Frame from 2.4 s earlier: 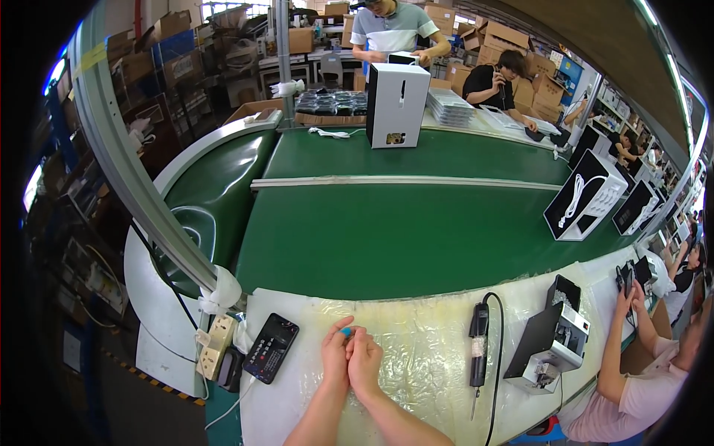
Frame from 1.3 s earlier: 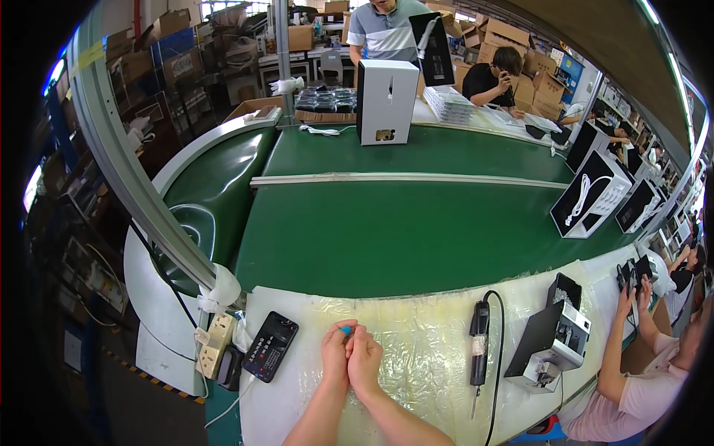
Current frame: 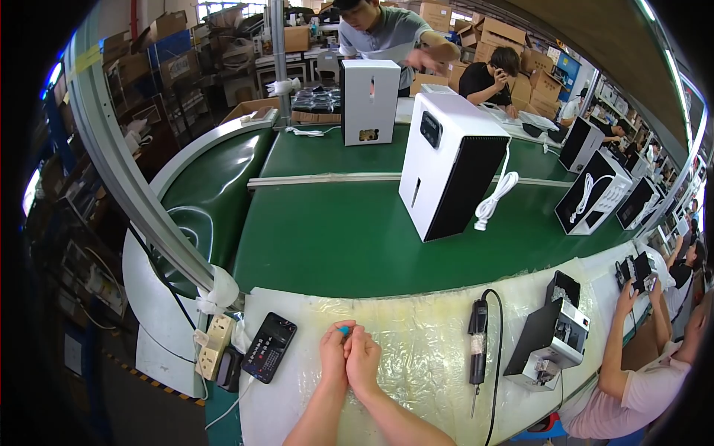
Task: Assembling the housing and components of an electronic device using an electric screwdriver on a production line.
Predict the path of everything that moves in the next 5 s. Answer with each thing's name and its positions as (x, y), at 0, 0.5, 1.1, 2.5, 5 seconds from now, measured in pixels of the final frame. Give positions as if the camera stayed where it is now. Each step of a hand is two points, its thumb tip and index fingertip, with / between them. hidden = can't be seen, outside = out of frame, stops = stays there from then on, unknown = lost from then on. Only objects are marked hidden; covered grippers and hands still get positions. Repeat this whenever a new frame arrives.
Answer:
right hand: (360, 327)/(348, 352) (359, 329)/(347, 352) (359, 328)/(347, 352) (346, 341)/(347, 347) (311, 291)/(315, 298)

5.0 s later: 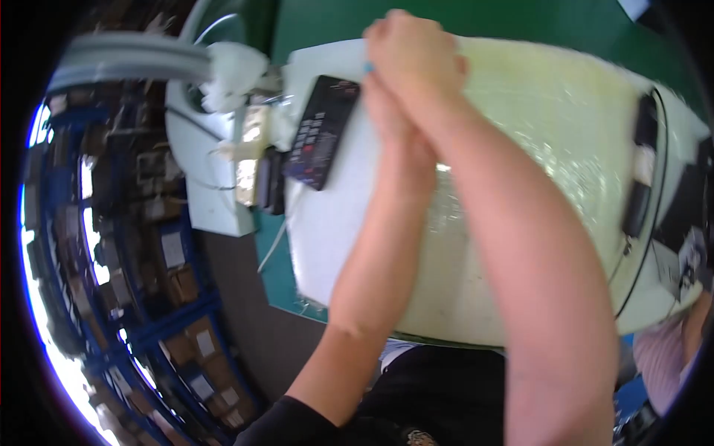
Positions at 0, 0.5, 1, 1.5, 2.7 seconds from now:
black smartphone: (322, 132) (322, 132) (322, 132) (328, 118) (285, 136)
left hand: (384, 54)/(411, 33) (425, 51)/(452, 39) (430, 62)/(428, 42) (339, 133)/(313, 102) (279, 129)/(278, 125)
right hand: (376, 30)/(388, 45) (446, 14)/(445, 29) (450, 20)/(436, 36) (435, 19)/(418, 38) (422, 20)/(406, 42)

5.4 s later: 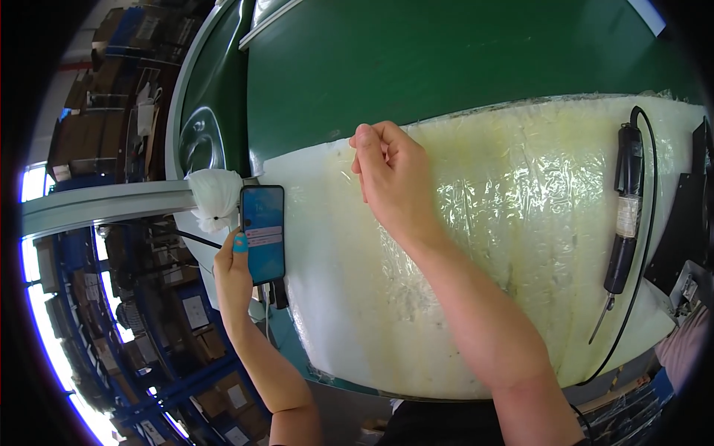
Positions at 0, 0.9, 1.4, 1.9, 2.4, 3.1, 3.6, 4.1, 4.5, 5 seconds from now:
black smartphone: (263, 234) (262, 234) (262, 234) (264, 234) (268, 234) (287, 228) (295, 222) (298, 233) stops
left hand: (240, 234)/(245, 229) (238, 234)/(245, 232) (238, 235)/(243, 231) (241, 235)/(244, 231) (245, 237)/(247, 234) (292, 245)/(278, 228) (314, 243)/(292, 226) (422, 218)/(413, 192) (455, 164)/(454, 137) (449, 155)/(438, 117)
right hand: (362, 129)/(356, 153) (360, 129)/(355, 152) (359, 129)/(354, 152) (362, 129)/(357, 152) (361, 128)/(356, 154) (363, 128)/(357, 152) (364, 128)/(356, 151) (372, 126)/(363, 140) (421, 116)/(385, 116) (364, 97)/(329, 113)

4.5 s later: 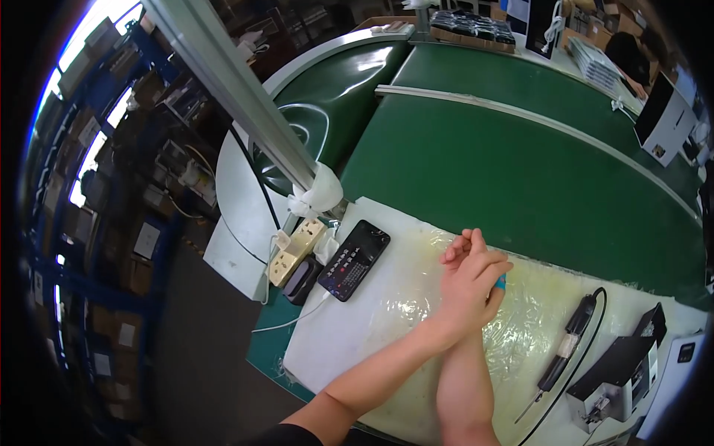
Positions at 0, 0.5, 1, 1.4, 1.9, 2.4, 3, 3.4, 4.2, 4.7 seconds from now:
white and black appliance: (541, 26) (541, 26) (541, 26) (541, 26) (541, 26) (541, 26) (541, 26) (541, 26) (541, 26) (592, 105)
left hand: (496, 275)/(505, 262) (491, 269)/(499, 247) (490, 274)/(494, 254) (479, 278)/(485, 252) (498, 280)/(509, 260) (500, 269)/(494, 275) (498, 270)/(494, 278) (474, 255)/(486, 252) (427, 256)/(433, 258) (404, 248)/(410, 247)
right hand: (486, 239)/(462, 225) (466, 210)/(436, 202) (468, 236)/(437, 229) (482, 252)/(453, 243) (483, 251)/(451, 243) (476, 244)/(443, 239) (472, 238)/(446, 237) (453, 242)/(442, 238) outside (611, 34)/(618, 53)

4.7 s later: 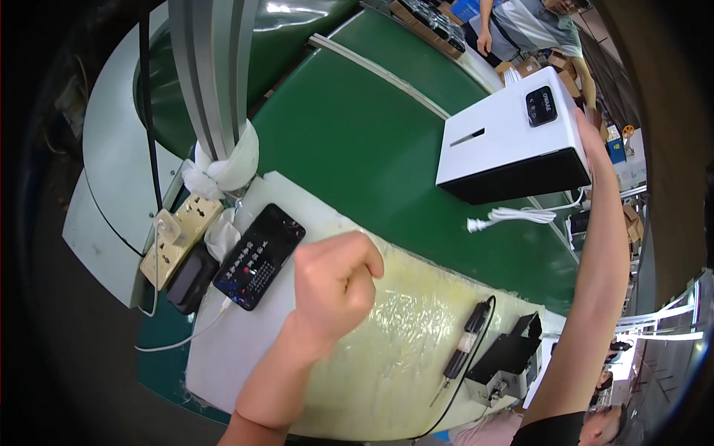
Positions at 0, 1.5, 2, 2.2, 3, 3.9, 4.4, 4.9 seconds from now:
white and black appliance: (515, 139) (258, 334) (303, 321) (315, 325) (271, 339) (360, 384) (350, 385) (350, 385)
black electric screwdriver: (467, 341) (467, 341) (467, 341) (467, 341) (467, 341) (475, 345) (550, 424) (550, 441)

